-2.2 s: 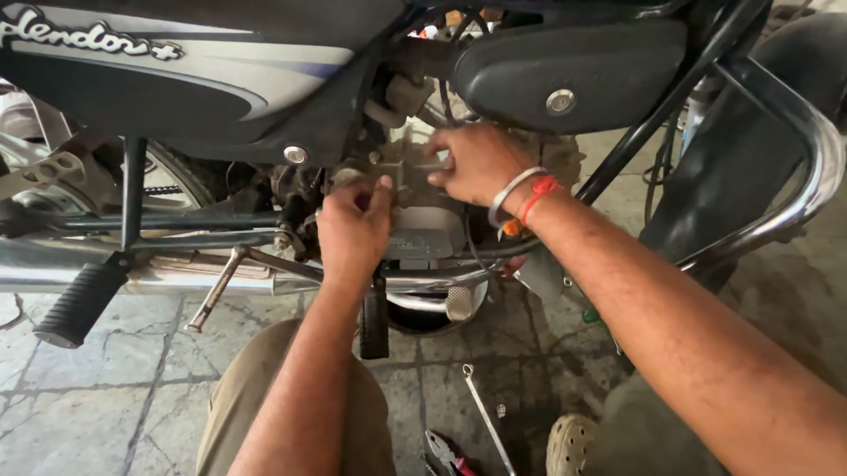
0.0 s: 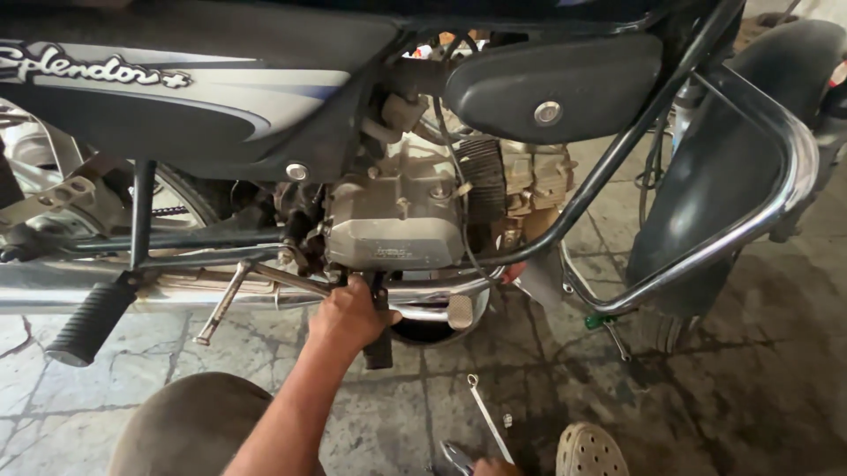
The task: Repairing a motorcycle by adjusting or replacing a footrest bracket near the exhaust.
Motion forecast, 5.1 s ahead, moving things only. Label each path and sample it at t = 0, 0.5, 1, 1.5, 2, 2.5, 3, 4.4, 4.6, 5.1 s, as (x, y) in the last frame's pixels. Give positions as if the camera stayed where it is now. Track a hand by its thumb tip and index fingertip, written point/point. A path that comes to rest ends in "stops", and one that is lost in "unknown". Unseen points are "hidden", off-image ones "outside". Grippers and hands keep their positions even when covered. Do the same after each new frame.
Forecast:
red-handled pliers: (463, 461) (456, 384) (462, 268) (425, 251) (392, 230) (404, 218) (408, 229) (516, 234) stops
left hand: (398, 315)/(354, 287) (386, 306)/(373, 305) (386, 310)/(363, 321) (382, 313)/(359, 319) (375, 317)/(361, 318) (373, 327)/(361, 311) (328, 308)/(322, 304) (532, 239)/(526, 245) (533, 243)/(545, 255) (524, 246)/(540, 259)
right hand: (469, 464)/(474, 469) (461, 421)/(436, 394) (459, 271)/(436, 257) (428, 231)/(390, 262) (405, 212)/(364, 238) (412, 203)/(361, 214) (402, 192)/(357, 223) (503, 218)/(530, 227) (511, 220)/(521, 212) (524, 245)/(510, 205)

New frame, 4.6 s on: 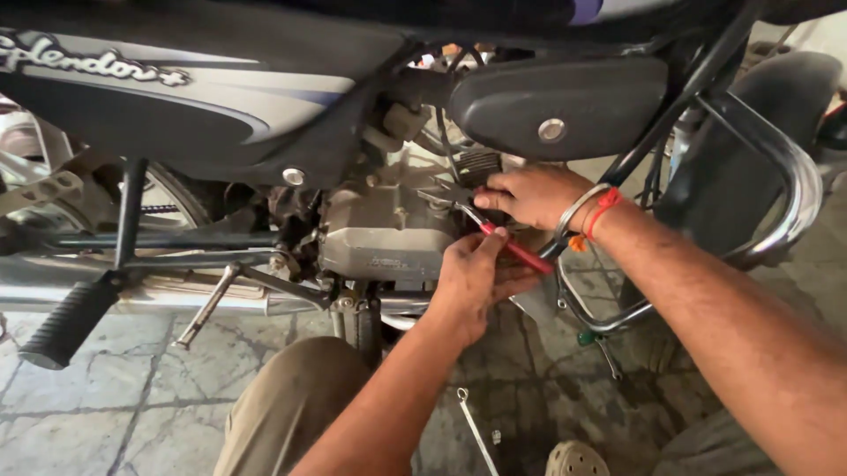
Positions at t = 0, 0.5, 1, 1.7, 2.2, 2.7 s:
red-handled pliers: (482, 219) (475, 217) (473, 208) (469, 220) (491, 207) (499, 190)
left hand: (499, 227)/(511, 239) (491, 230)/(506, 243) (493, 223)/(498, 233) (483, 217)/(493, 237) (473, 263)/(464, 285) (305, 290)/(272, 297)
right hand: (478, 202)/(489, 195) (491, 229)/(478, 187) (501, 288)/(477, 180) (483, 279)/(485, 202) (529, 262)/(525, 188) (561, 216)/(537, 163)

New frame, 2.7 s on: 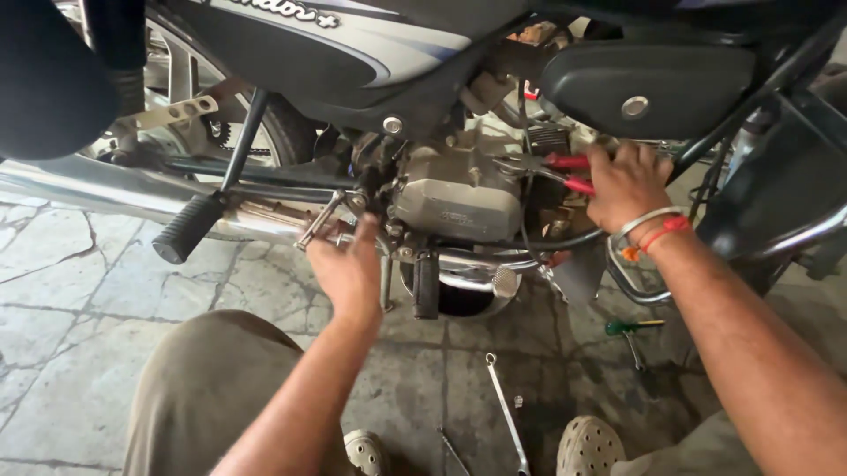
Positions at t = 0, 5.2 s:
red-handled pliers: (549, 168) (431, 401)
left hand: (373, 220)/(341, 224) (456, 259)/(460, 247)
right hand: (602, 198)/(588, 148) (575, 437)/(555, 443)

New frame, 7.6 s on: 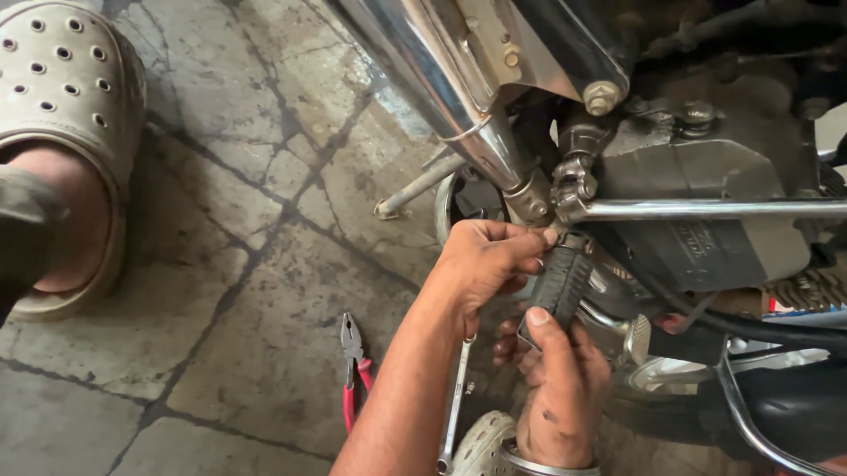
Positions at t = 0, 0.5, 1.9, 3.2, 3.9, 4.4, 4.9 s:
left hand: (551, 235)/(542, 251) (550, 230)/(548, 255) (544, 245)/(551, 249) (544, 215)/(538, 245) (549, 204)/(557, 222) (530, 206)/(509, 212) (528, 210)/(506, 201)
right hand: (542, 318)/(532, 307) (546, 319)/(535, 307) (554, 327)/(537, 321) (554, 319)/(529, 337) (531, 318)/(510, 335) (535, 322)/(517, 341) (539, 322)/(521, 341)

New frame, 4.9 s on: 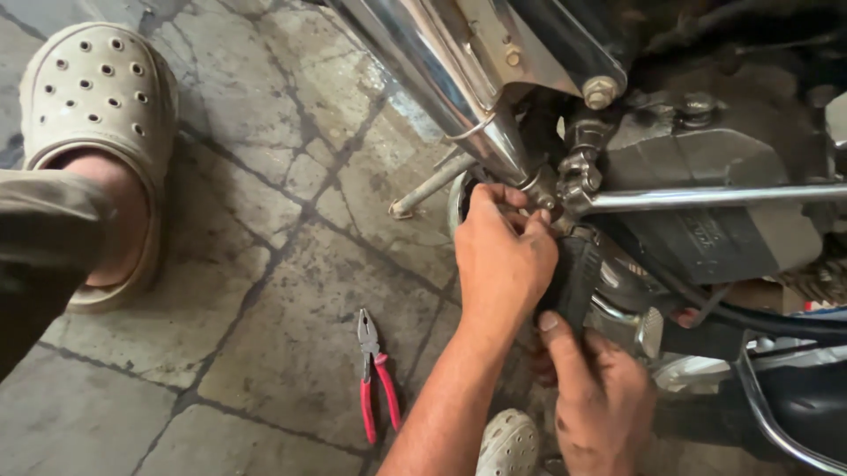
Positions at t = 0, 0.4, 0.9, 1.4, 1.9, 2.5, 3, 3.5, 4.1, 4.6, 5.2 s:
left hand: (539, 212)/(517, 204) (543, 214)/(522, 209) (533, 224)/(525, 218) (564, 238)/(560, 228) (563, 235)/(558, 228) (551, 237)/(555, 225) (563, 229)/(559, 232) (562, 221)/(541, 245) (552, 222)/(548, 235) (560, 236)/(565, 218) (531, 253)/(562, 219)
right hand: (553, 321)/(535, 341) (570, 323)/(555, 355) (539, 325)/(541, 347) (540, 328)/(537, 343) (541, 329)/(538, 339) (540, 328)/(532, 336) (537, 328)/(529, 339) (534, 333)/(528, 339) (534, 323)/(525, 333) (539, 330)/(529, 339) (547, 315)/(524, 330)

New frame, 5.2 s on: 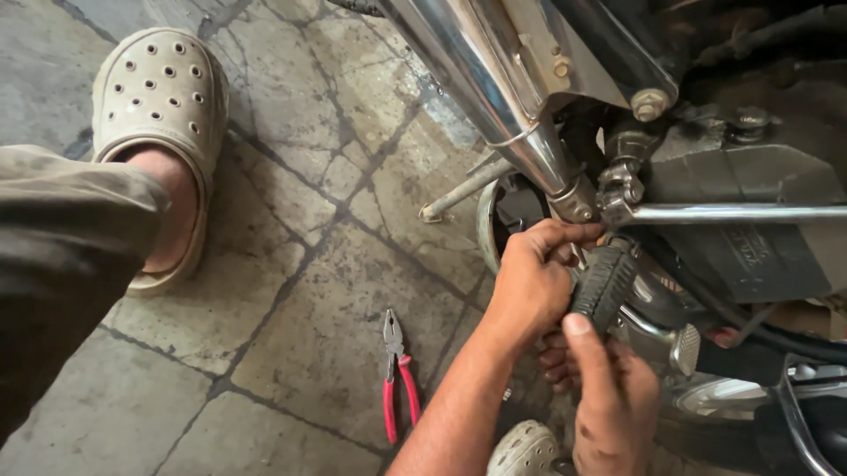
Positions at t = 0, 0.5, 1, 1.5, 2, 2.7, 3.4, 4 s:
left hand: (566, 261)/(600, 229) (583, 247)/(602, 231) (580, 241)/(587, 238) (599, 240)/(596, 253) (592, 244)/(591, 256) (594, 245)/(580, 251) (594, 238)/(572, 242) (594, 214)/(582, 237)
right hand: (581, 324)/(556, 339) (638, 295)/(655, 283) (648, 272)/(648, 263) (581, 335)/(651, 267) (582, 337)/(649, 264) (574, 326)/(637, 262) (585, 314)/(573, 302) (584, 311)/(579, 299)

